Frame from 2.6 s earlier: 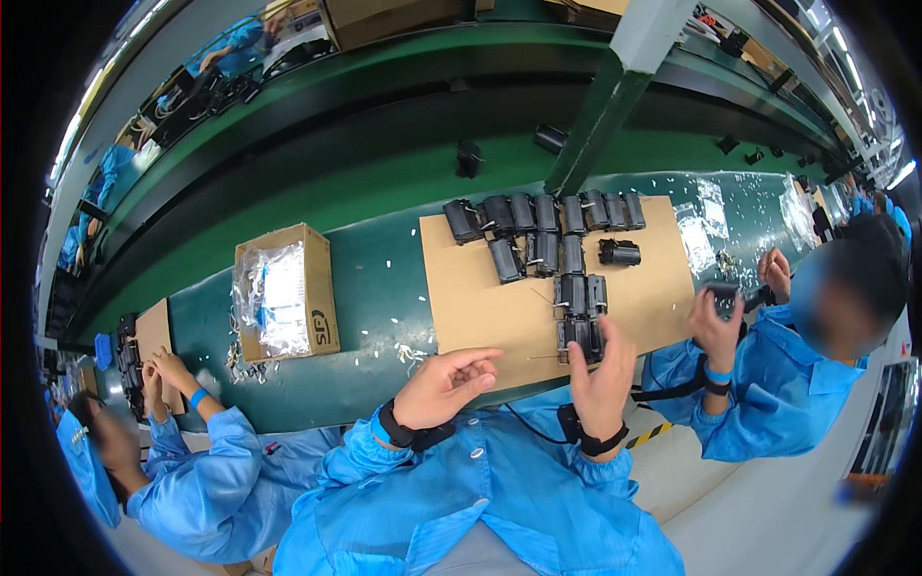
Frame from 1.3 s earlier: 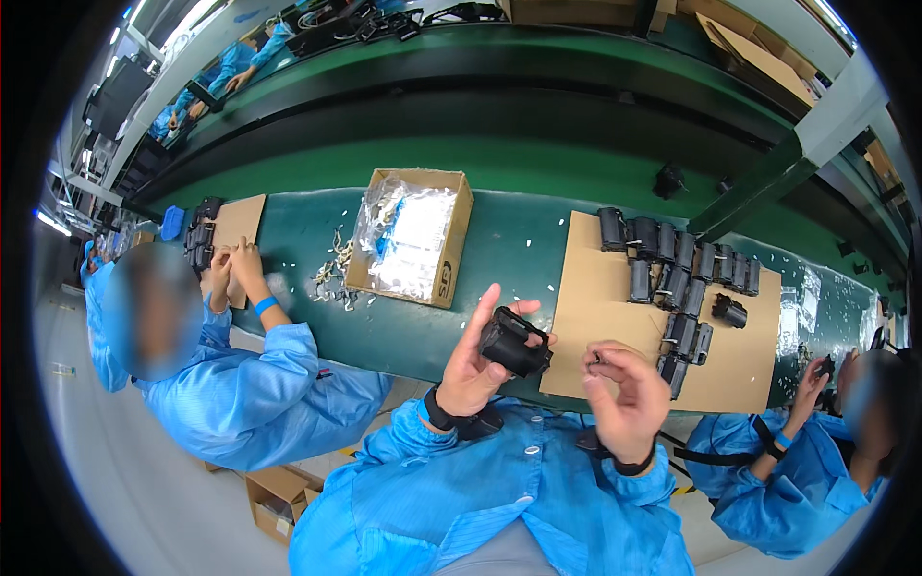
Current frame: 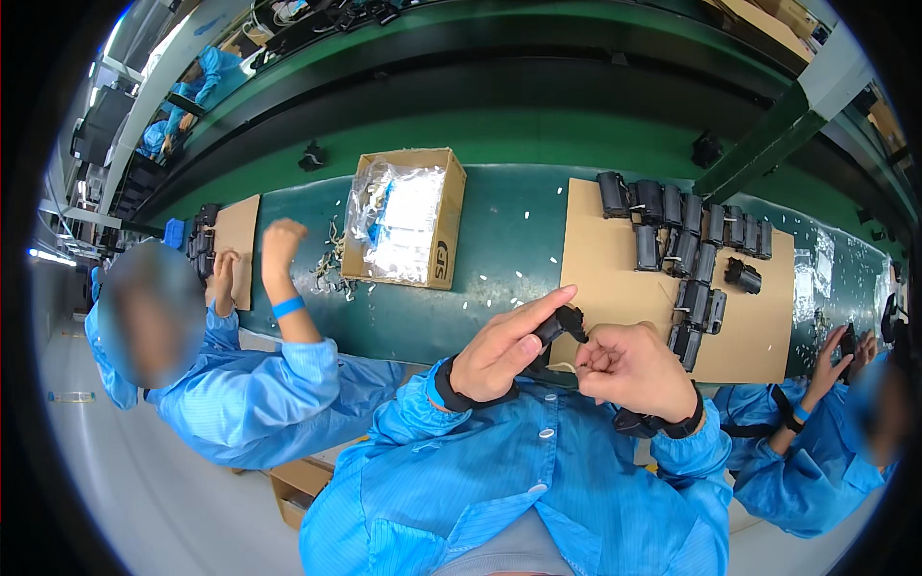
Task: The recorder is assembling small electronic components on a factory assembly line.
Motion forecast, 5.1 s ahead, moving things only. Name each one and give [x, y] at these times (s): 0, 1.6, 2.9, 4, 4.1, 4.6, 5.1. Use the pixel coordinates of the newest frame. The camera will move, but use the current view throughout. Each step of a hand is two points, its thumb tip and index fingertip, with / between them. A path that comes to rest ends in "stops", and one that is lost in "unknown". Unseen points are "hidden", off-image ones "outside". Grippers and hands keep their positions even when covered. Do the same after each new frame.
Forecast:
black plastic housing with wires: [559, 325] [552, 317] [554, 318] [571, 325] [567, 330] [582, 351] [588, 359]
left hand: [536, 340]/[562, 289] [533, 316]/[560, 274] [537, 305]/[554, 271] [558, 321]/[566, 291] [570, 353]/[578, 293] [584, 379]/[599, 317] [586, 383]/[605, 325]
right hand: [584, 383]/[583, 374] [573, 374]/[574, 361] [572, 361]/[581, 355] [573, 367]/[580, 335] [579, 369]/[580, 343] [597, 379]/[590, 351] [601, 384]/[596, 363]

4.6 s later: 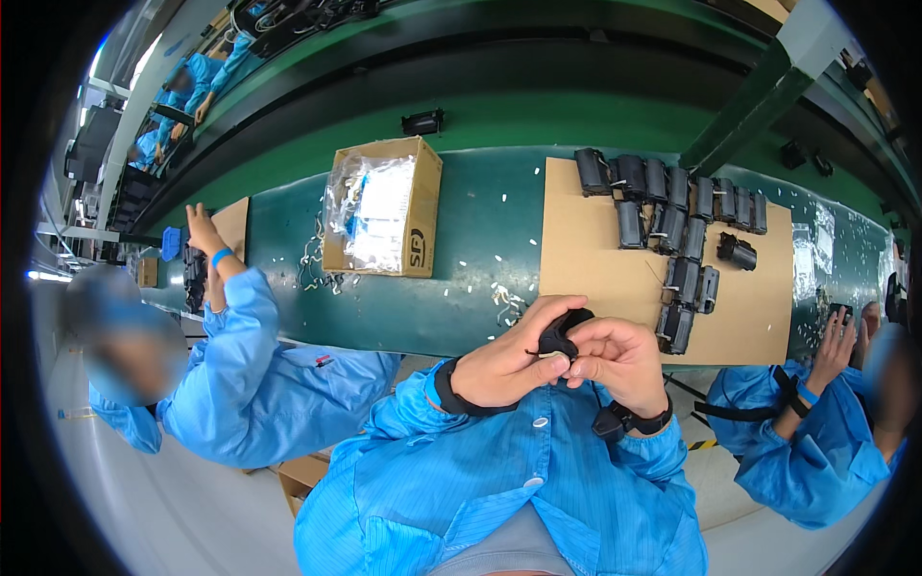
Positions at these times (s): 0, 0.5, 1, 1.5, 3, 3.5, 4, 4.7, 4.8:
black plastic housing with wires: [563, 334] [570, 343] [572, 345] [571, 352] [567, 357] [571, 357] [568, 357] [557, 337] [559, 338]
left hand: [564, 364]/[579, 299] [565, 367]/[585, 306] [567, 373]/[585, 309] [568, 375]/[588, 313] [567, 383]/[582, 322] [572, 380]/[586, 321] [568, 380]/[584, 320] [568, 374]/[574, 305] [569, 375]/[578, 307]
right hand: [578, 363]/[570, 335] [583, 369]/[578, 346] [580, 379]/[586, 366] [585, 384]/[590, 372] [567, 401]/[577, 386] [568, 400]/[577, 386] [563, 401]/[579, 381] [578, 384]/[582, 376] [577, 384]/[582, 378]

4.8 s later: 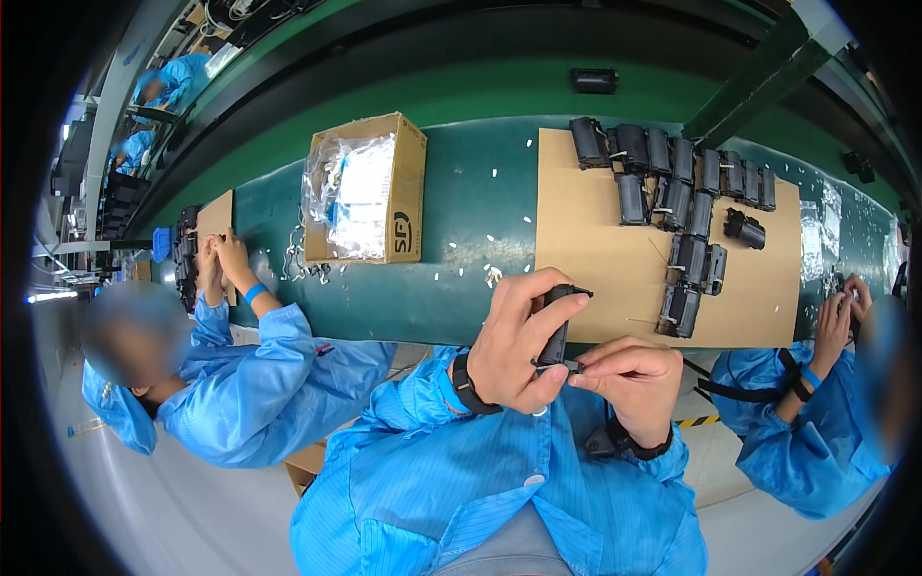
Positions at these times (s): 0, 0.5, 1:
black plastic housing with wires: [558, 327] [565, 323] [575, 343]
left hand: [569, 369]/[578, 294] [568, 365]/[575, 275] [568, 375]/[585, 289]
right hand: [578, 375]/[583, 369] [578, 348]/[586, 339] [583, 365]/[603, 351]

